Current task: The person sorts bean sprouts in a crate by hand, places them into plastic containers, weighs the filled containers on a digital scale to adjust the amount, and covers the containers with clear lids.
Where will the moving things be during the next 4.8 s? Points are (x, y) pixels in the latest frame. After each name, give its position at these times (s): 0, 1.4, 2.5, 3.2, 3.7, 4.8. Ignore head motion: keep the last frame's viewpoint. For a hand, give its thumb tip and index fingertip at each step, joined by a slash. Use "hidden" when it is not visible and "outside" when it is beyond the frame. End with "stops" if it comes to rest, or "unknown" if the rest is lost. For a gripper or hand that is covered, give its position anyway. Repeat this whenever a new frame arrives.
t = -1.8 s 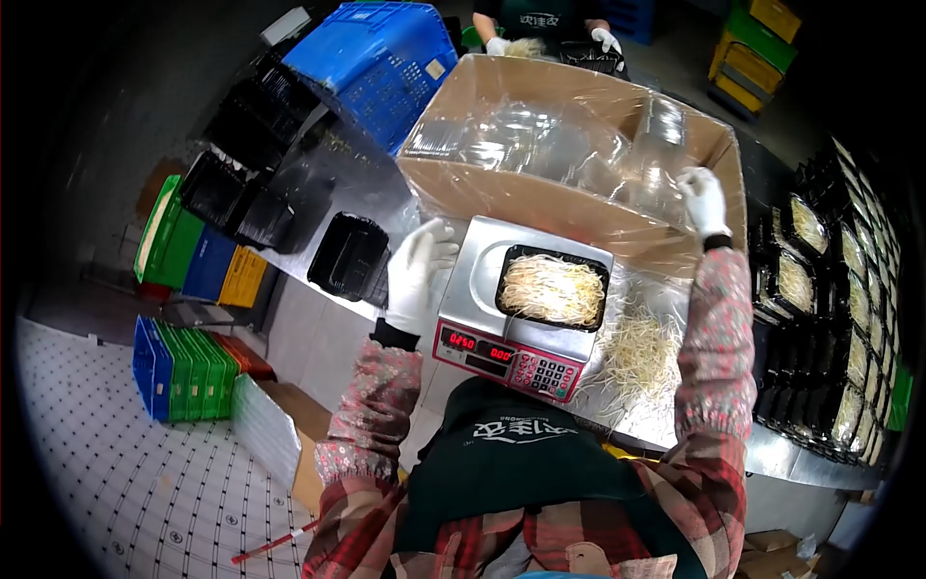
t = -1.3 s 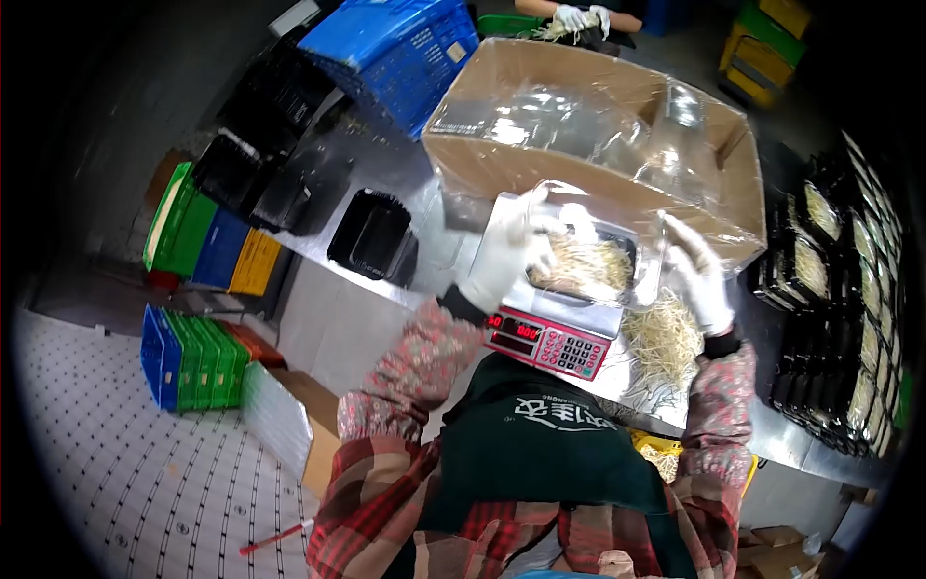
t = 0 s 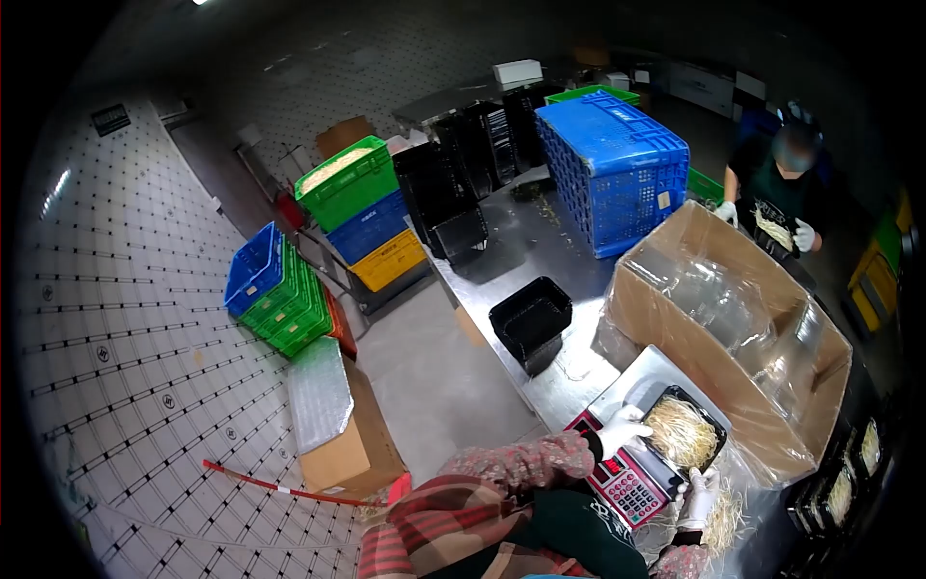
black plastic tray of bean sprouts: (683, 431) (720, 493) (851, 499) stops
clear plastic lid: (683, 430) (721, 493) (854, 500) stops
black plastic tray: (531, 316) (536, 320) (745, 522) (733, 528) stops
left hand: (649, 429)/(647, 420) (547, 323)/(545, 308) (717, 530)/(720, 540) outside outside outside
right hand: (696, 470)/(703, 476) (735, 505)/(739, 493) outside outside outside outside

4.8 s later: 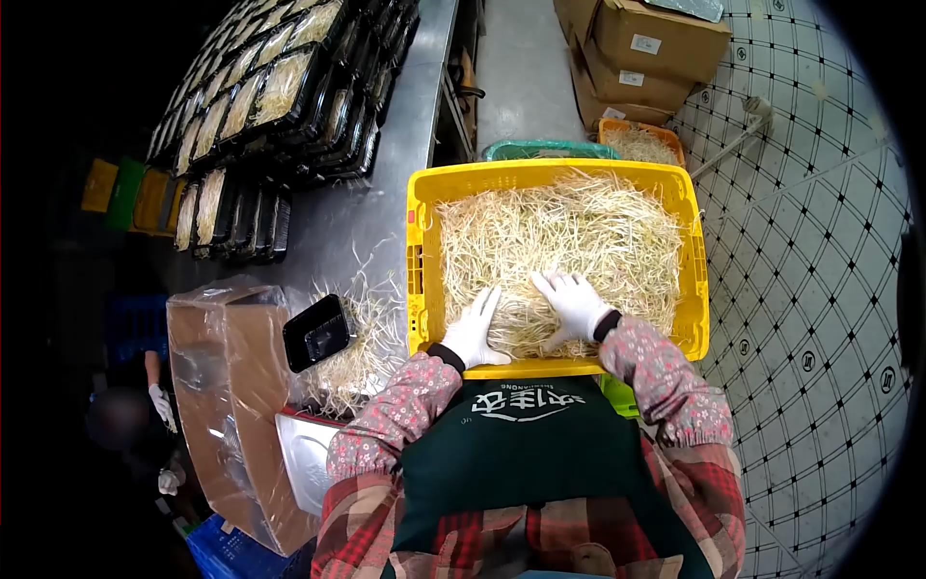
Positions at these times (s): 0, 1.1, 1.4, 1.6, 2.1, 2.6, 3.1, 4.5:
black plastic tray: (315, 333) (315, 333) (315, 333) (315, 333) (315, 333) (315, 333) (322, 325) (310, 472)
bunch of bean sprouts: (521, 318) (535, 272) (545, 264) (531, 280) (502, 276) (514, 256) (518, 278) (308, 473)
left hand: (507, 361)/(495, 285) (517, 297)/(514, 226) (512, 289)/(509, 272) (506, 303)/(511, 268) (487, 290)/(479, 278) (320, 320)/(302, 309) (303, 346)/(301, 352) (304, 487)/(279, 482)
right hand: (550, 345)/(536, 273) (559, 290)/(551, 234) (593, 246)/(593, 237) (575, 227)/(577, 209) (507, 300)/(518, 238) (531, 288)/(534, 225) (534, 302)/(524, 251) (317, 495)/(290, 486)

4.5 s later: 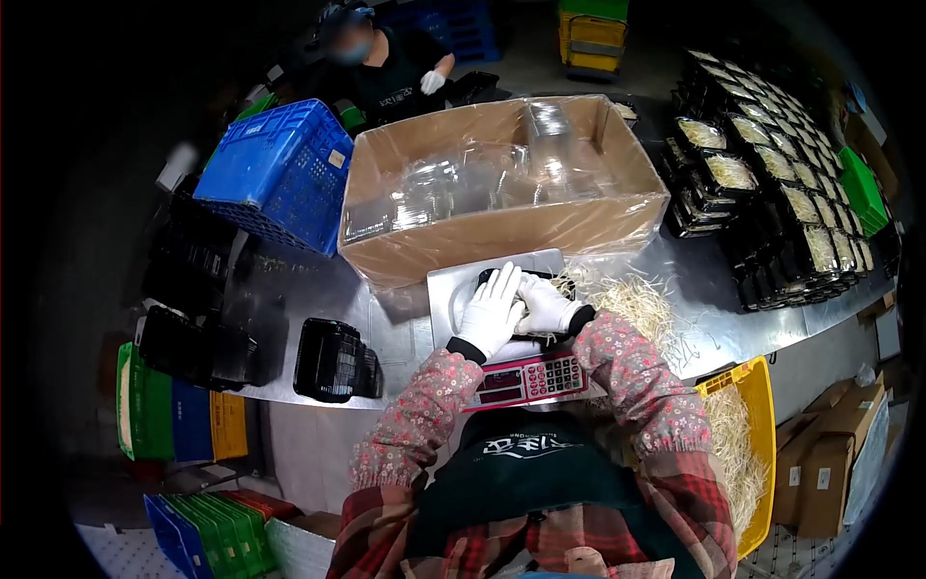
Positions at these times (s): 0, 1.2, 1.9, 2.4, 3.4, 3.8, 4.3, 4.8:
left hand: (520, 306)/(515, 271) (494, 306)/(471, 262) (546, 311)/(510, 258) (546, 310)/(545, 272) (519, 298)/(489, 263) (485, 288)/(479, 266) (538, 296)/(536, 281) (480, 284)/(470, 259)
right hand: (509, 322)/(505, 283) (624, 309)/(622, 262) (576, 251)/(572, 241) (528, 292)/(534, 275) (609, 264)/(606, 259) (550, 283)/(534, 254) (540, 295)/(537, 268) (567, 187)/(569, 182)

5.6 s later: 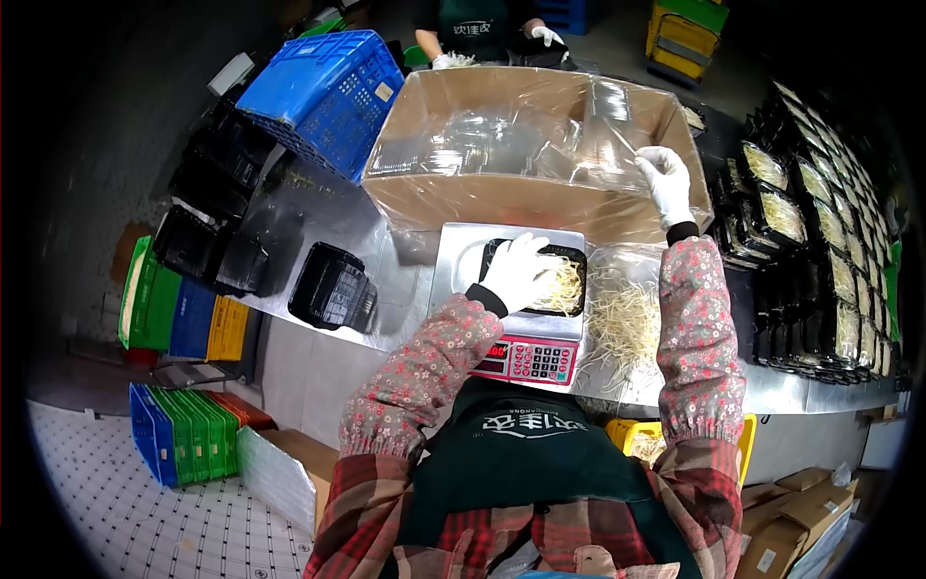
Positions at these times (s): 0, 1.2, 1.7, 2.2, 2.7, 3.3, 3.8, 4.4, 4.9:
black plastic tray: (532, 278) (537, 276) (533, 274) (531, 275) (531, 275) (527, 271) (597, 297) (739, 293) (739, 293)
clear plastic lid: (605, 156) (537, 275) (533, 272) (532, 273) (531, 274) (528, 269) (600, 295) (741, 292) (741, 292)
bunch of bean sprouts: (547, 282) (536, 278) (533, 275) (531, 276) (531, 277) (527, 273) (598, 298) (741, 293) (741, 293)
left hand: (547, 276)/(548, 259) (503, 254)/(501, 244) (490, 246)/(491, 244) (490, 245)/(492, 242) (487, 298)/(482, 294) (528, 296)/(543, 294) (538, 303)/(551, 322) (438, 273)/(432, 262) (331, 299)/(328, 295)
right hand: (637, 160)/(639, 159) (588, 263)/(591, 249) (574, 244)/(575, 242) (568, 242)/(567, 247) (575, 296)/(586, 298) (485, 256)/(503, 220) (624, 289)/(619, 287) (746, 326)/(749, 330) (667, 315)/(689, 299)

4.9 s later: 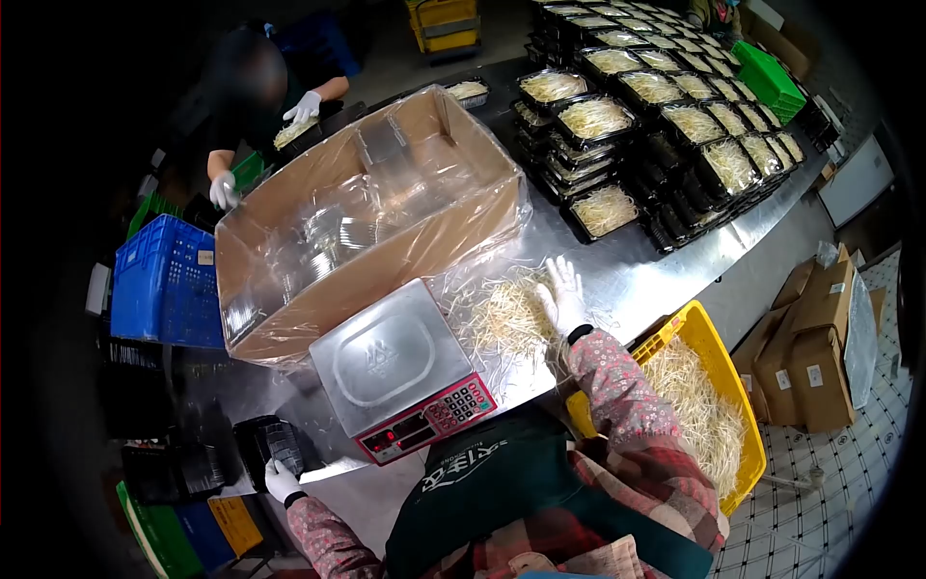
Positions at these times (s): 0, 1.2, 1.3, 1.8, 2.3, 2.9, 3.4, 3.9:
black plastic tray: (268, 452) (536, 286) stops
bunch of bean sprouts: hidden (727, 461) (730, 446) (739, 430) (648, 413) (636, 396) (656, 396) (676, 418)
left hand: (276, 460)/(273, 457) (643, 398)/(652, 369) (656, 431)/(667, 406) (669, 419)/(666, 411) (660, 402)/(644, 385) (631, 392)/(632, 369) (649, 389)/(632, 362) (670, 409)/(666, 398)
right hand: (540, 289)/(551, 260) (714, 471)/(744, 469) (715, 459)/(746, 453) (731, 452)/(747, 440) (714, 440)/(741, 436) (686, 457)/(707, 439) (693, 421)/(710, 419) (692, 432)/(699, 425)

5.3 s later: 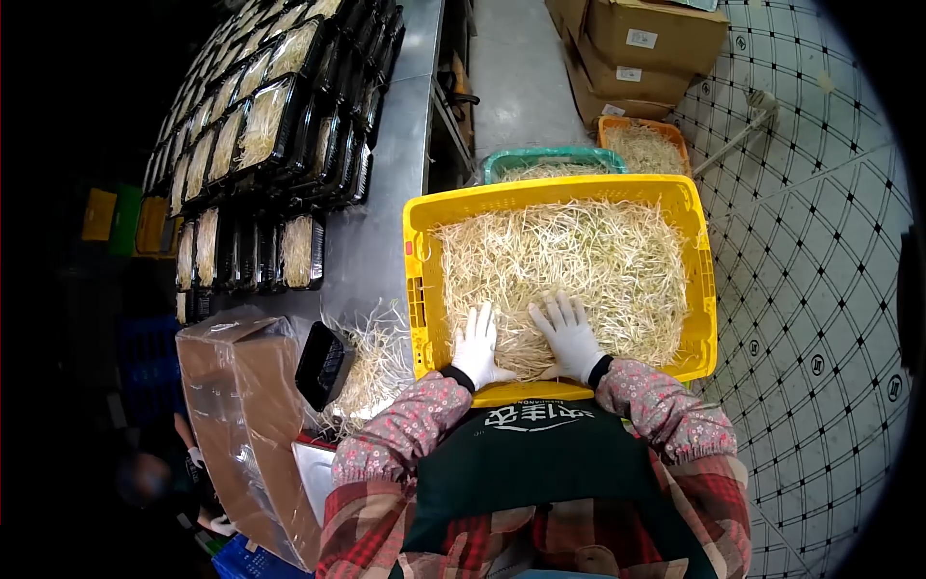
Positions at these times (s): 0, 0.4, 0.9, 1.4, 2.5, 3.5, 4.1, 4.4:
black plastic tray: (324, 365) (324, 365) (324, 365) (324, 365) (324, 365) (324, 377) (321, 465) (313, 517)
bunch of bean sprouts: (518, 345) (524, 308) (532, 315) (537, 289) (491, 350) (524, 306) (357, 418) (314, 520)
left hand: (510, 378)/(488, 314) (504, 341)/(495, 314) (523, 352)/(534, 285) (516, 315)/(505, 289) (409, 342)/(403, 319) (309, 405)/(311, 404) (334, 459)/(295, 460) (320, 517)/(307, 514)
right hand: (543, 373)/(533, 305) (548, 306)/(537, 270) (547, 326)/(524, 251) (574, 286)/(570, 277) (513, 385)/(508, 309) (543, 332)/(538, 274) (359, 417)/(331, 401) (317, 515)/(298, 515)

